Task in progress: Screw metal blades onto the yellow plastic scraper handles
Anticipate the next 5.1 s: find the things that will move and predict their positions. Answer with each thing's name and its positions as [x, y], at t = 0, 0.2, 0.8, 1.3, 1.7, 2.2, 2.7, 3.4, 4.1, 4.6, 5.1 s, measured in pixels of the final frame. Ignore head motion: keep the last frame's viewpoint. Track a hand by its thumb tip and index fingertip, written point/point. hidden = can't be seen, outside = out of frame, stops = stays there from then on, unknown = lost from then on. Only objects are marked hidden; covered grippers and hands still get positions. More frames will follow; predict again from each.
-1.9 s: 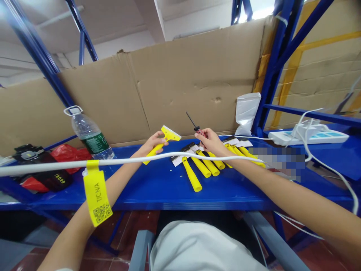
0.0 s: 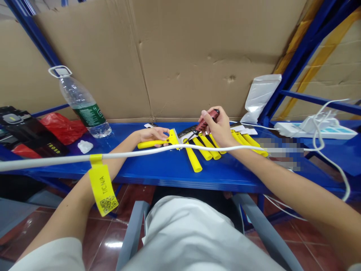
yellow plastic scraper: [161, 142] [161, 142] [161, 142] [161, 142] [160, 142] [160, 142] [167, 137] [177, 130] [171, 131] stops
red and black screwdriver: [202, 125] [201, 124] [199, 125] [198, 127] [188, 125] [172, 118] [168, 108] [185, 88] [183, 89] stops
right hand: [202, 111]/[209, 114] [203, 110]/[210, 114] [200, 113]/[209, 114] [197, 119]/[206, 116] [177, 129]/[186, 121] [164, 126]/[168, 114] [166, 119]/[167, 107] [176, 94]/[180, 80] [180, 97]/[178, 82] [176, 93]/[174, 80] [177, 92]/[176, 78]

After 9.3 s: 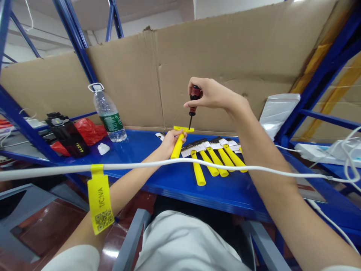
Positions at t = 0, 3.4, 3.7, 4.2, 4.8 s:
yellow plastic scraper: [180, 140] [164, 136] [166, 133] [177, 145] [177, 145]
red and black screwdriver: [193, 104] [172, 136] [178, 126] [203, 99] [203, 106]
left hand: [183, 131]/[183, 127] [169, 118]/[165, 120] [172, 121]/[167, 121] [187, 138]/[187, 135] [190, 140]/[191, 140]
right hand: [185, 110]/[193, 97] [173, 150]/[169, 144] [179, 139]/[173, 131] [203, 106]/[200, 98] [202, 112]/[201, 105]

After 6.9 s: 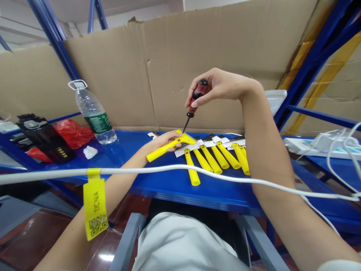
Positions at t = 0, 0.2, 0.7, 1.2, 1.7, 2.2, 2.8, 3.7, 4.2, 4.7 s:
yellow plastic scraper: [170, 145] [170, 145] [170, 145] [171, 146] [172, 146] [182, 142] [184, 163] [187, 168] stops
red and black screwdriver: [194, 104] [196, 103] [194, 103] [192, 106] [192, 105] [191, 77] [166, 118] [176, 123] [180, 121] [172, 120]
left hand: [185, 134]/[184, 135] [185, 134]/[184, 136] [186, 135]/[184, 138] [187, 140]/[184, 141] [187, 138]/[186, 139] [185, 124]/[176, 127] [180, 146]/[173, 153] [186, 155]/[178, 157] stops
right hand: [195, 112]/[195, 104] [196, 109]/[194, 102] [194, 110]/[193, 102] [192, 114]/[193, 106] [190, 115]/[191, 107] [175, 96]/[185, 70] [156, 130]/[160, 112] [174, 130]/[173, 119] [180, 131]/[174, 119] [168, 129]/[166, 120]

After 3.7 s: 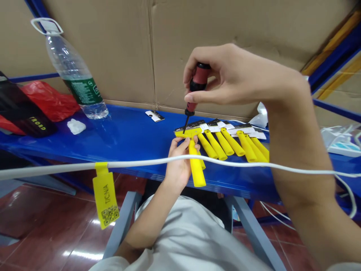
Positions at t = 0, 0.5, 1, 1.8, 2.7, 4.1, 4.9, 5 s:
right hand: [190, 105]/[191, 90] [198, 107]/[192, 90] [184, 102]/[183, 89] [190, 112]/[187, 92] [191, 105]/[191, 88] [186, 105]/[188, 89] [190, 112]/[181, 89] [188, 111]/[181, 84]

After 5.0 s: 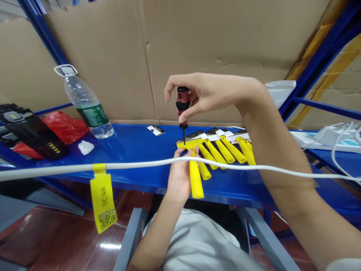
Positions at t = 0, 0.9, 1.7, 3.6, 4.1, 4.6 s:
yellow plastic scraper: [194, 164] [194, 165] [194, 165] [168, 143] [150, 127] [149, 133]
red and black screwdriver: [183, 111] [182, 111] [179, 106] hidden hidden [270, 214]
left hand: [195, 150]/[184, 149] [194, 151]/[185, 148] [196, 151]/[185, 148] [181, 126]/[167, 121] [169, 127]/[161, 125] [159, 118]/[154, 121]
right hand: [182, 128]/[173, 105] [179, 126]/[179, 107] [172, 122]/[176, 103] unknown

